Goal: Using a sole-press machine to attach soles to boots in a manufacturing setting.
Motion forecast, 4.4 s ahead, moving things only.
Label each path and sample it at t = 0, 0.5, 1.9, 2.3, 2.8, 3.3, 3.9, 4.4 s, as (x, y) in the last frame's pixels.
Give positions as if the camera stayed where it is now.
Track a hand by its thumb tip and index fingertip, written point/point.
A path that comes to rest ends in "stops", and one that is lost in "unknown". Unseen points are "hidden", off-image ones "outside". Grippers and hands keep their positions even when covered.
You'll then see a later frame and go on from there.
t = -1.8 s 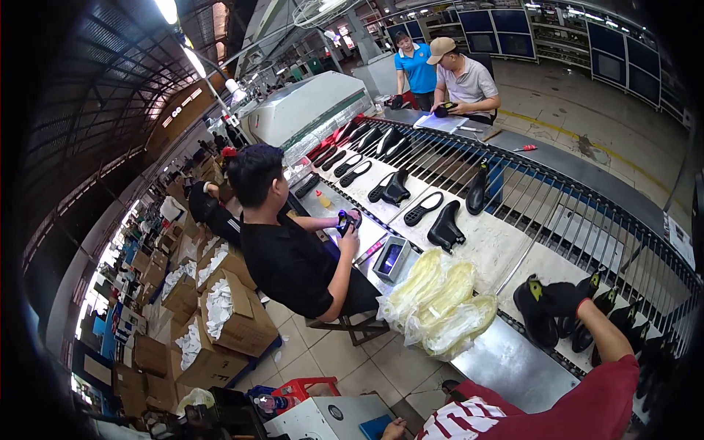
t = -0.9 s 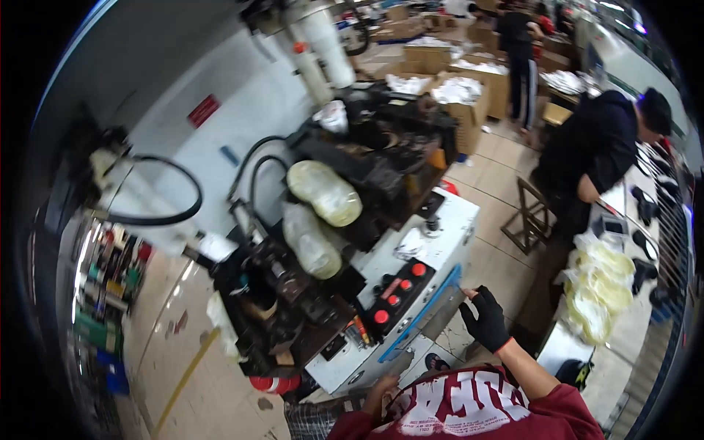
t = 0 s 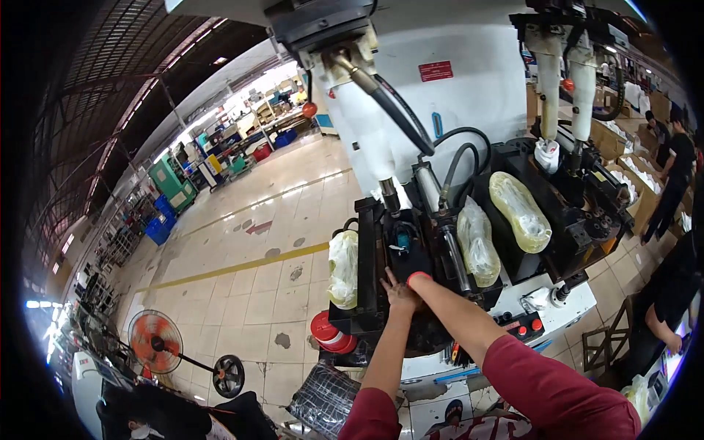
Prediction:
black ankle boot: outside outside outside outside outside (584, 437) outside outside
left hand: (424, 294)/(409, 278) (421, 286)/(412, 263) unknown
right hand: (393, 254)/(414, 234) (404, 233)/(410, 236) unknown

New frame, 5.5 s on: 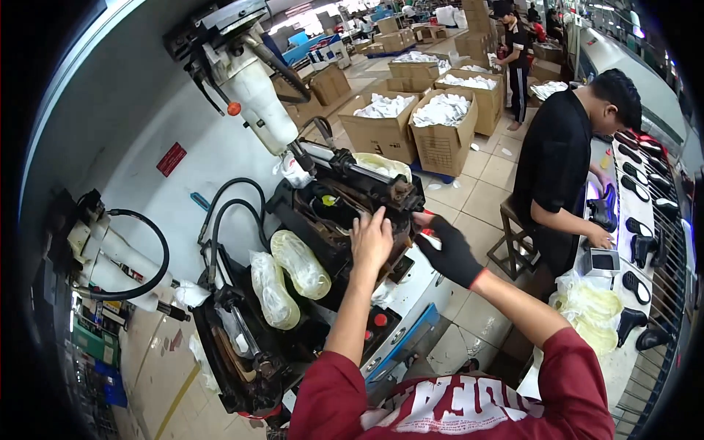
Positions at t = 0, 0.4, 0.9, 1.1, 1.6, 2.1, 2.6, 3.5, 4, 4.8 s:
black ankle boot: hidden hidden hidden hidden hidden (557, 422) (557, 422) (530, 414) (572, 376) (360, 215)
black ankle boot: (336, 209) (328, 204) (316, 207) (320, 197) (331, 205) (570, 299) (604, 407) (580, 439) stops
left hand: (389, 226)/(382, 214) (364, 245)/(361, 220) (365, 231)/(357, 220) (368, 229)/(356, 227) (349, 236)/(346, 237) (537, 258)/(528, 215) (587, 408)/(605, 401) (494, 344)/(494, 342) (556, 345)/(553, 350) (407, 347)/(408, 332)
right hand: (427, 242)/(425, 221) (329, 202)/(334, 188) (325, 222)/(324, 206) (321, 214)/(319, 200) (329, 219)/(323, 202) (543, 348)/(564, 326) (599, 419)/(606, 403) (520, 427)/(537, 414) (555, 392)/(564, 375) (375, 204)/(373, 196)

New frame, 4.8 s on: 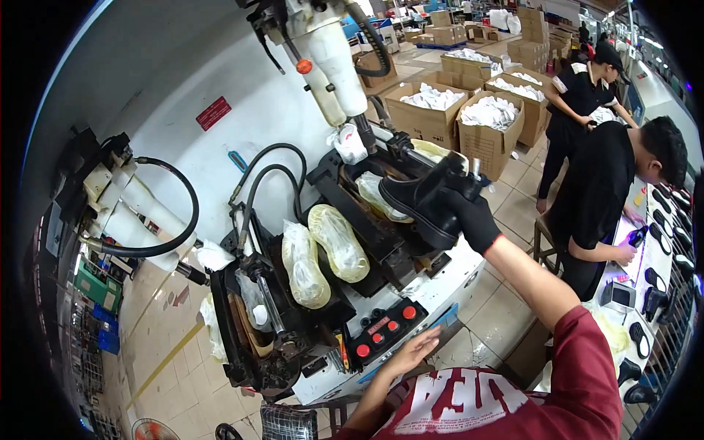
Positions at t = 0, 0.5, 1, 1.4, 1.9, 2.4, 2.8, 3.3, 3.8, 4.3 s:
black ankle boot: (427, 201) (379, 188) (385, 192) (384, 187) (384, 192) (383, 176) (384, 170) stops
left hand: (436, 343)/(439, 328) (414, 343)/(420, 334) (438, 261)/(437, 258) (437, 337)/(435, 328) (432, 342)/(429, 315) (445, 329)/(449, 317) (459, 328)/(464, 320) (476, 342)/(474, 344) (482, 343)/(479, 338) (472, 343)/(470, 341)
right hand: (447, 194)/(444, 186) (379, 190)/(379, 182) (382, 196)/(388, 192) (385, 193)/(387, 183) (397, 204)/(407, 205) (401, 179)/(408, 180) (400, 192)/(404, 184) (574, 379)/(566, 388) (631, 372)/(636, 373) (631, 359)/(629, 365)

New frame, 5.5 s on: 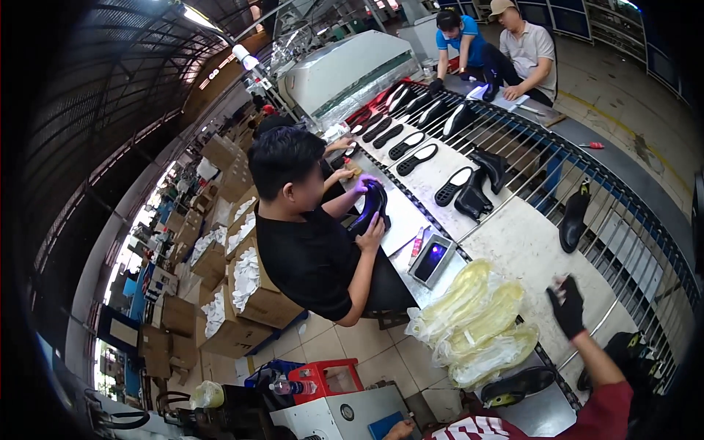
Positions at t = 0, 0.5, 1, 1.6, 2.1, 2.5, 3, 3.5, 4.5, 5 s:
black ankle boot: (517, 386) (517, 386) (517, 386) (517, 386) (517, 386) (516, 394) hidden hidden hidden outside
black ankle boot: (573, 219) (588, 222) (617, 226) (574, 412) (528, 430) (520, 430) hidden hidden hidden hidden
left hand: (419, 420)/(418, 421) (437, 427)/(434, 430) (440, 425)/(439, 423) outside outside outside outside outside unknown
right hand: (556, 293)/(564, 284) (594, 189)/(600, 180) (590, 222)/(597, 210) (585, 407)/(602, 403) (545, 431)/(543, 425) (502, 411)/(499, 402) (540, 340)/(535, 329) (486, 386)/(474, 369) outside outside

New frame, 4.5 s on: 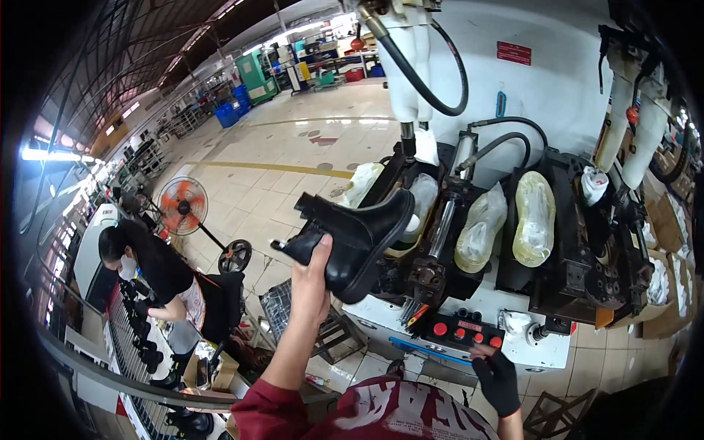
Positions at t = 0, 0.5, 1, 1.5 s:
black ankle boot: (350, 242) (410, 198) (408, 200) (416, 196)
left hand: (329, 242)/(334, 235) (416, 192)/(403, 187) (415, 199)/(397, 199) (421, 204)/(403, 200)
right hand: (475, 364)/(476, 348) (502, 365)/(498, 360) (468, 350)/(466, 346) (431, 335)/(436, 323)

